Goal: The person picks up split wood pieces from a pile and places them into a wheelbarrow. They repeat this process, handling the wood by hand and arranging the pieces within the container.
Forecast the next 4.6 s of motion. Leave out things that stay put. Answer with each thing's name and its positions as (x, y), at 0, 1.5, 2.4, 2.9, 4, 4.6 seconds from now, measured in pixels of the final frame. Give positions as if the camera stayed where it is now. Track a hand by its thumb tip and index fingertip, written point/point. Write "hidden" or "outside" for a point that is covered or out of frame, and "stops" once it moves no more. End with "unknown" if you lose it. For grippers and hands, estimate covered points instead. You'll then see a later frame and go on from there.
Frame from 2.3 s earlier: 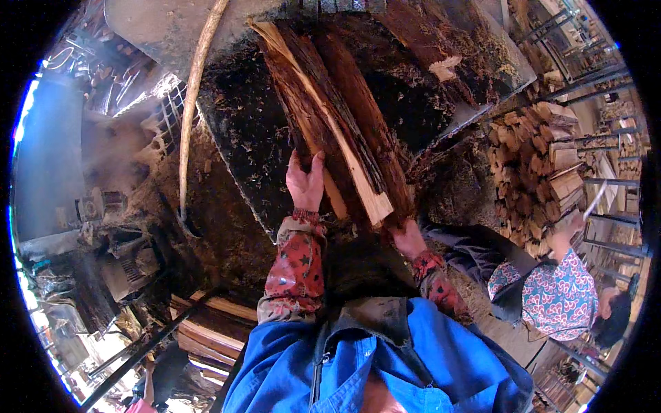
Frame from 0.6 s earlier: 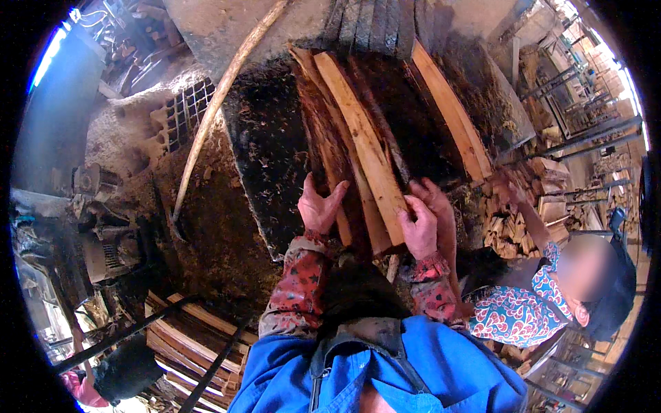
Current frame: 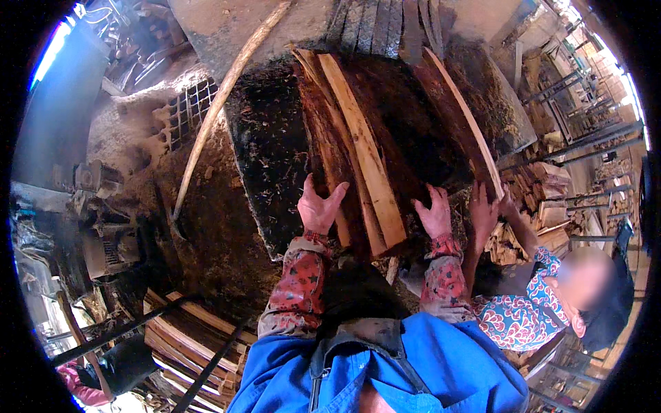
thin wood strip: hidden (429, 74) (430, 85) (396, 151) hidden hidden
right hand: (415, 201)/(429, 183) (427, 193)/(437, 182) (436, 96)/(449, 80) (415, 188)/(419, 181) (394, 212)/(399, 197) (418, 206)/(422, 195)

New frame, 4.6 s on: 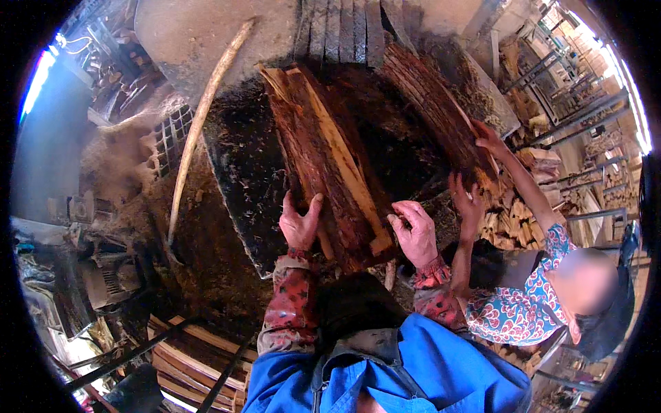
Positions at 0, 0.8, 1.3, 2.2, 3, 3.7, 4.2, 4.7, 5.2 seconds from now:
grey-brown bark strip: hidden hidden (339, 149) (330, 139) (345, 174) (345, 174) hidden hidden hidden
narrow bark-backed slab: hidden hidden (397, 132) (397, 132) (418, 113) (415, 129) (375, 203) (348, 171) (353, 173)
left hand: (320, 197)/(292, 189) (323, 200)/(297, 192) (317, 206)/(293, 197) (317, 215)/(293, 206) (317, 210)/(291, 202) stops
right hand: (392, 217)/(396, 206) (395, 225)/(399, 214) (388, 234)/(393, 223) (388, 184)/(396, 173) (425, 124)/(440, 107) (442, 163)/(447, 160) (420, 241)/(423, 238) (378, 210)/(383, 196) (367, 225)/(384, 203)

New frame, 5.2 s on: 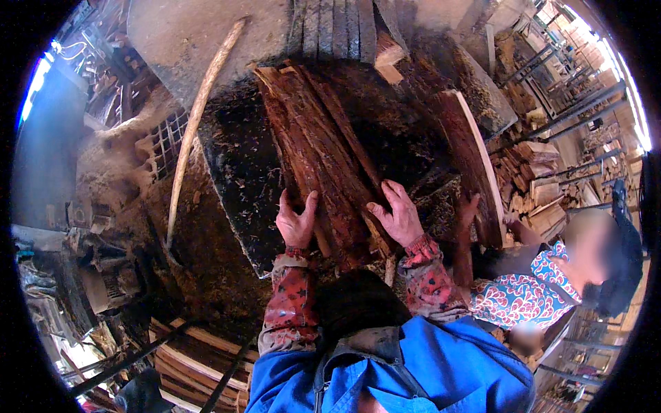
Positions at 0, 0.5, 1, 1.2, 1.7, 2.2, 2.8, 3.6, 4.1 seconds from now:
narrow pale wood slat: (388, 50) (388, 50) (388, 50) (399, 61) (398, 74) (341, 137) (349, 131) (363, 140) (363, 140)
right hand: (370, 205)/(385, 183) (367, 205)/(382, 184) (383, 178)/(392, 166) (411, 101)/(417, 93) (414, 101)/(421, 95) (401, 200)/(404, 194) (382, 186)/(389, 174) (440, 135)/(448, 114) (438, 171)/(443, 153)

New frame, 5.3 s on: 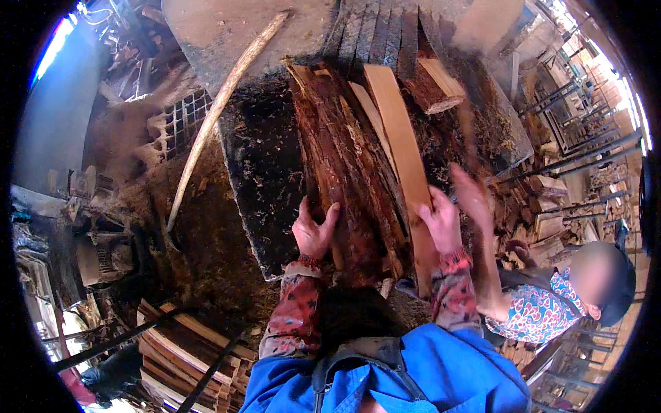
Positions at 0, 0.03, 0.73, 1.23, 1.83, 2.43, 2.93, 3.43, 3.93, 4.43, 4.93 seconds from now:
flat tan board: (408, 165) (406, 161) (382, 162) (391, 163) (391, 163) (391, 163) (391, 163) (391, 163) (391, 163) (391, 163) hidden
wide bark-covered slab: hidden hidden (441, 97) (441, 97) (441, 97) (441, 97) (441, 97) (460, 136) (463, 143) (478, 170) (374, 169)
right hand: (419, 205)/(421, 189) (415, 196)/(418, 178) (400, 193)/(406, 180) (388, 214)/(396, 192) (385, 216)/(396, 193) (386, 217)/(397, 194) (410, 219)/(420, 200) (472, 178)/(497, 161) (476, 210)/(491, 192) (490, 239)/(490, 234) (415, 234)/(423, 218)

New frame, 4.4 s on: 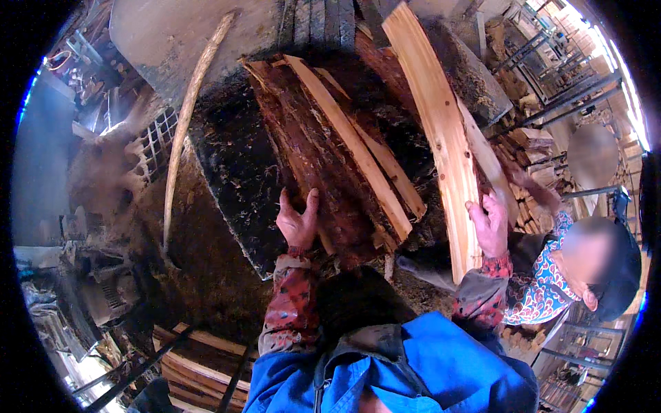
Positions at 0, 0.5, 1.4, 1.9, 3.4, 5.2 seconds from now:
wide bark-covered slab: (444, 139) (336, 163) (342, 214) (310, 200) stops
left hand: (314, 192)/(288, 189) (316, 195)/(294, 189) (291, 206)/(272, 198) (287, 206)/(265, 196) stops
right hand: (469, 206)/(468, 201) (387, 213)/(393, 196) (395, 273)/(401, 266) (369, 281)/(382, 278) (369, 233)/(372, 225) (397, 114)/(401, 110)

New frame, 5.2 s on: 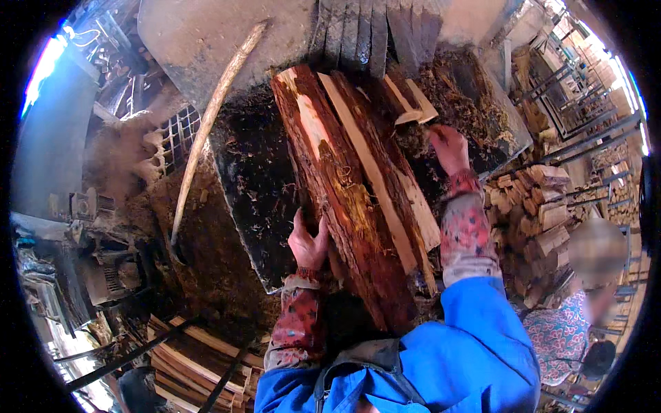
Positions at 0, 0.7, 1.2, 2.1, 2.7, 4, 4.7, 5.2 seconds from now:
bundle of bark-covered wood slabs: (356, 186) (356, 186) (356, 186) (356, 186) (356, 186) (356, 195) (342, 226) (348, 245)
dark bark strip: (401, 101) (410, 101) (427, 139) (376, 166) hidden hidden hidden hidden
reddish bark slab: hidden hidden hidden hidden (340, 156) (372, 170) hidden hidden
left hand: (323, 217)/(300, 205) (325, 219)/(302, 207) (325, 218)/(302, 206) (323, 216)/(301, 205) (321, 215)/(302, 202) (318, 208)/(305, 202) (320, 243)/(294, 237) (327, 280)/(306, 267)
right hand: (430, 132)/(434, 129) (428, 119)/(435, 112) (451, 215)/(448, 210) (416, 258)/(423, 242) (428, 227)/(435, 226) (421, 202)/(425, 197) (388, 235)/(389, 227) (398, 251)/(397, 235)

